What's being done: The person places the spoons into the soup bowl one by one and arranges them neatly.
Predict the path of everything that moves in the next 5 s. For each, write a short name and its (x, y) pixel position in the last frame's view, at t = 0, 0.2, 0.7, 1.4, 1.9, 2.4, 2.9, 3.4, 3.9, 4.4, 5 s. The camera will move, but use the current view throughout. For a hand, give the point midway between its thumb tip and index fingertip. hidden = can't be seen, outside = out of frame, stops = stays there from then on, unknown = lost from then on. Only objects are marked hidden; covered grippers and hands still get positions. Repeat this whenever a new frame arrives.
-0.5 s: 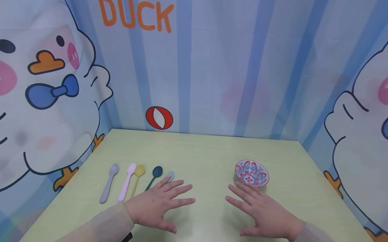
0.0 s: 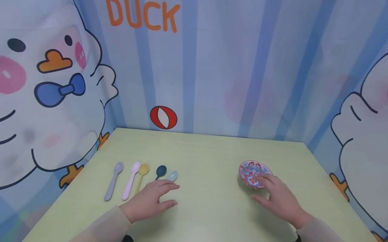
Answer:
red and blue patterned bowl: (255, 174) (255, 174) (255, 174) (256, 174) (254, 174) (245, 177) (235, 179) (225, 181) (215, 185) (209, 187) (209, 188)
light blue spoon: (171, 178) (171, 178) (171, 178) (164, 186) (165, 186) (167, 187) (168, 187) (170, 184) (169, 182) (171, 175) (184, 172)
left hand: (179, 189) (174, 185) (164, 182) (159, 190) (158, 190) (157, 191) (159, 189) (163, 182) (165, 173) (167, 161) (178, 153)
right hand: (248, 182) (252, 177) (257, 172) (259, 173) (257, 173) (249, 175) (239, 176) (231, 178) (222, 181) (217, 183) (216, 184)

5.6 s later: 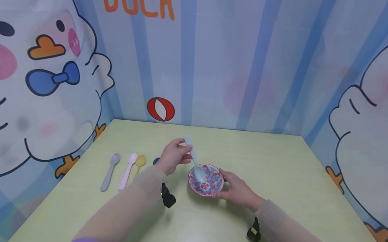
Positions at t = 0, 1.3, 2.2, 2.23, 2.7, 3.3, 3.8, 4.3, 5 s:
light blue spoon: (195, 161) (204, 168) (205, 171) stops
left hand: (191, 141) (205, 148) (205, 151) (205, 151) (201, 149) (183, 150) (159, 164) (150, 177) (148, 186)

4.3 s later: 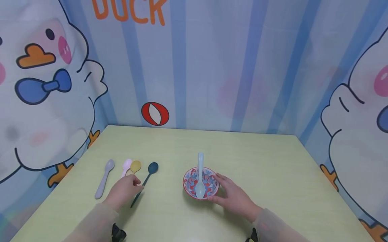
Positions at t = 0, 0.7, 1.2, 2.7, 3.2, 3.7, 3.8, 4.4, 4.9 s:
dark teal long spoon: (144, 185) (144, 185) (144, 186) (143, 185) (142, 183) (139, 181) (139, 180) (136, 178) (136, 177)
left hand: (145, 181) (143, 191) (141, 192) (138, 187) (135, 183) (134, 180) (133, 179) (131, 174) (131, 169)

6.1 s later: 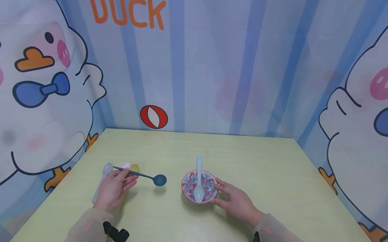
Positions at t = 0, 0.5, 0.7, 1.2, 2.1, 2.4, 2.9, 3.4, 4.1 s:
dark teal long spoon: (140, 174) (151, 170) (154, 167) (165, 164) (180, 163) (185, 166) (190, 174) (194, 177) (197, 178)
left hand: (133, 163) (143, 157) (148, 155) (158, 151) (173, 149) (179, 151) (187, 156) (191, 158) (196, 161)

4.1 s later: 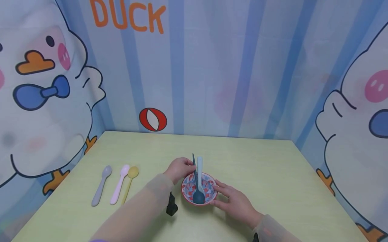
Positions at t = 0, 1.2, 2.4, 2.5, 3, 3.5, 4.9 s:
left hand: (195, 163) (187, 162) (167, 174) (164, 175) (148, 179) (135, 185) (131, 192)

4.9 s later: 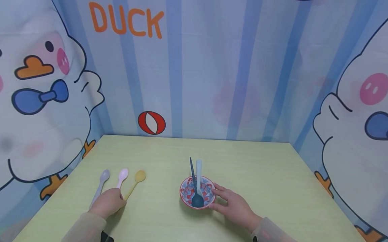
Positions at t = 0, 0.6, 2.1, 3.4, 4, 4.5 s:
yellow long spoon: (130, 192) (134, 191) (134, 188) (134, 186) stops
left hand: (129, 196) (129, 196) (130, 188) (128, 182) (128, 178) (127, 177)

